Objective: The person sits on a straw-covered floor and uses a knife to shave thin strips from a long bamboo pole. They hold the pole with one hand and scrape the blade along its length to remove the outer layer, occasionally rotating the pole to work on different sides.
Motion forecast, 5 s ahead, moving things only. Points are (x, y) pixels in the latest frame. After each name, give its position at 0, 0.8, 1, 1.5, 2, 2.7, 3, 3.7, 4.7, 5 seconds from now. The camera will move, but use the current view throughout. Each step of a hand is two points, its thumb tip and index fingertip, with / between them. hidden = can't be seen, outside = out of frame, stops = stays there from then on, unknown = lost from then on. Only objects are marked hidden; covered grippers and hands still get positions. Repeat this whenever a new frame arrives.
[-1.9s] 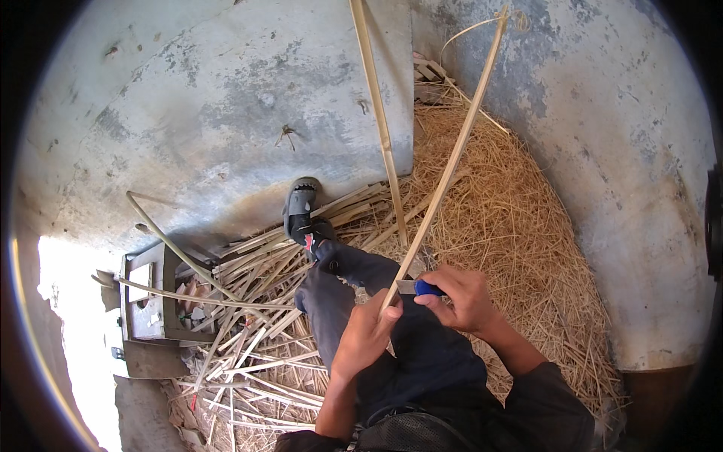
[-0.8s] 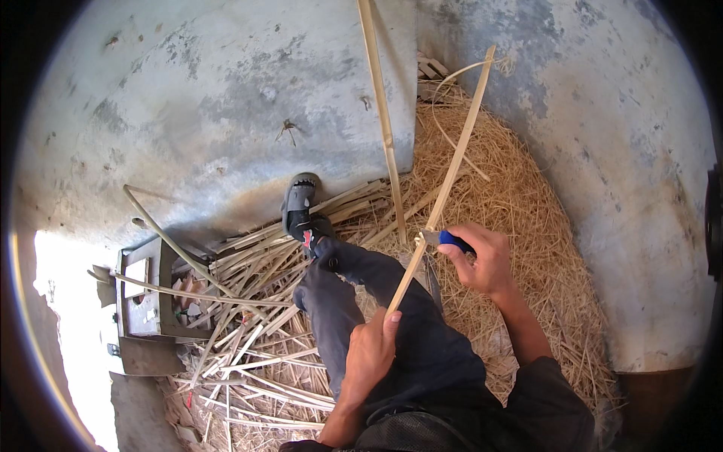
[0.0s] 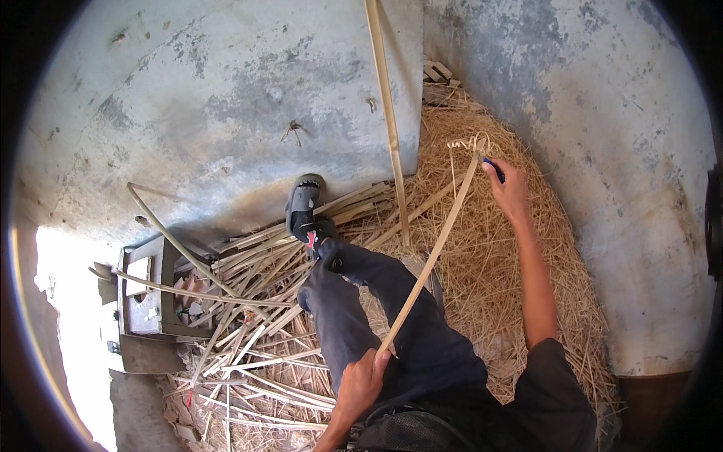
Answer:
wide split bamboo slat: (406, 310) (411, 263) (412, 263) (412, 263) (409, 279) (401, 305) (399, 320) (400, 292) (406, 266) (406, 266)
small blue-handled knife: (491, 167) (418, 302) (418, 302) (417, 300) (433, 281) (486, 196) (504, 157) (491, 188) (411, 282) (414, 278)
left hand: (385, 354)/(376, 364) (426, 312)/(391, 306) (428, 311)/(392, 303) (413, 303)/(392, 306) (405, 312)/(388, 316) (387, 353)/(371, 357) (384, 365)/(369, 367) (371, 327)/(389, 352) (386, 304)/(399, 327) (385, 306)/(397, 328)
right hand: (486, 162)/(488, 163) (415, 310)/(421, 293) (412, 312)/(419, 294) (413, 307)/(422, 292) (425, 289)/(436, 274) (478, 197)/(482, 192) (499, 151)/(499, 149) (484, 189)/(479, 189) (407, 291)/(416, 277) (408, 288)/(418, 275)

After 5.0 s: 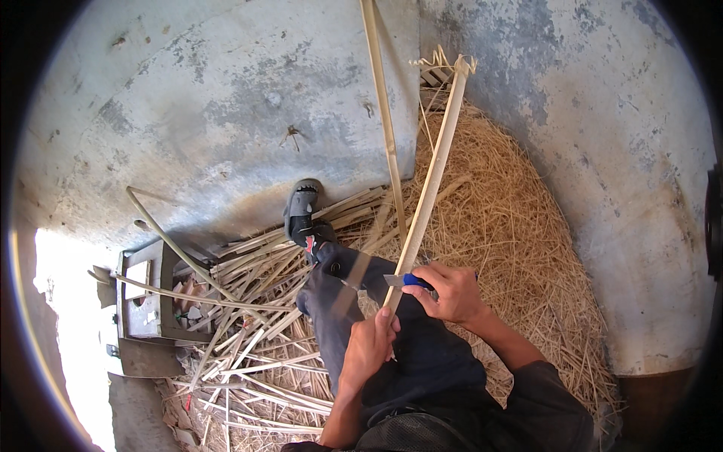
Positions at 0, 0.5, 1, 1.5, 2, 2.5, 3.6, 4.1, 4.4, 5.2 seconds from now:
wide split bamboo slat: (403, 269) (398, 277) (398, 292) (401, 315) (386, 327) (359, 340) (283, 273) (330, 225) (364, 202) (381, 192)
small blue-handled knife: (411, 280) (410, 275) (419, 256) (464, 191) (513, 190) (503, 262) (493, 349) stops
left hand: (383, 308)/(395, 330) (381, 312)/(392, 334) (379, 325)/(390, 347) (379, 352)/(385, 371) (361, 367)/(368, 389) (335, 359)/(324, 374) (337, 288)/(303, 289) (383, 248)/(378, 246) (423, 311)/(402, 295) (410, 205)/(408, 227)
right hand: (405, 289)/(415, 277) (406, 284)/(418, 271) (423, 252)/(433, 241) (458, 187)/(463, 186) (501, 184)/(505, 194) (491, 259)/(499, 263) (452, 320)/(459, 314) (393, 278)/(394, 261) (400, 263)/(400, 254) (441, 339)/(449, 336)

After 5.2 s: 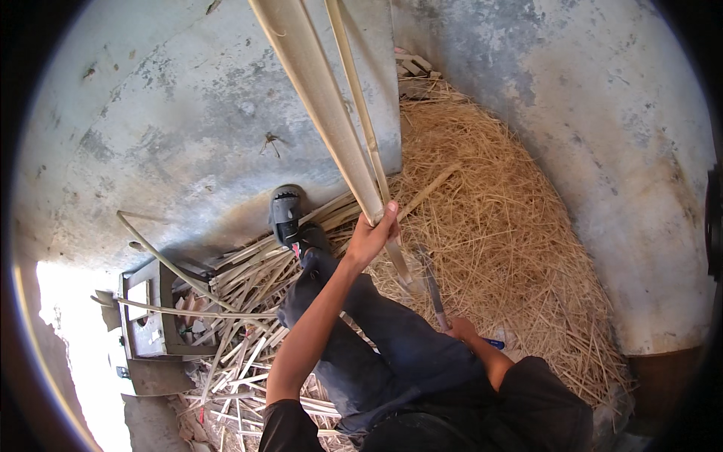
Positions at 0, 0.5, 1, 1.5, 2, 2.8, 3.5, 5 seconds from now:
wide split bamboo slat: (364, 192) (365, 192) (360, 188) (356, 188) (355, 189) (343, 194) (314, 206) (335, 220)
long dark machete: (434, 294) (441, 292) (498, 288) (548, 271) (464, 283) (447, 259) (467, 304) (425, 277)
left hand: (394, 203)/(395, 226) (396, 200)/(394, 221) (385, 192)/(387, 214) (375, 187)/(382, 214) (379, 191)/(384, 215) (362, 191)/(374, 218) (334, 193)/(351, 216) (363, 206)/(368, 234)
right hand: (445, 332)/(452, 328) (447, 327)/(458, 315) (522, 286)/(536, 271) (543, 271)/(539, 282) (472, 300)/(480, 307) (452, 299)/(453, 304) (462, 323)/(467, 323) (427, 303)/(431, 311)

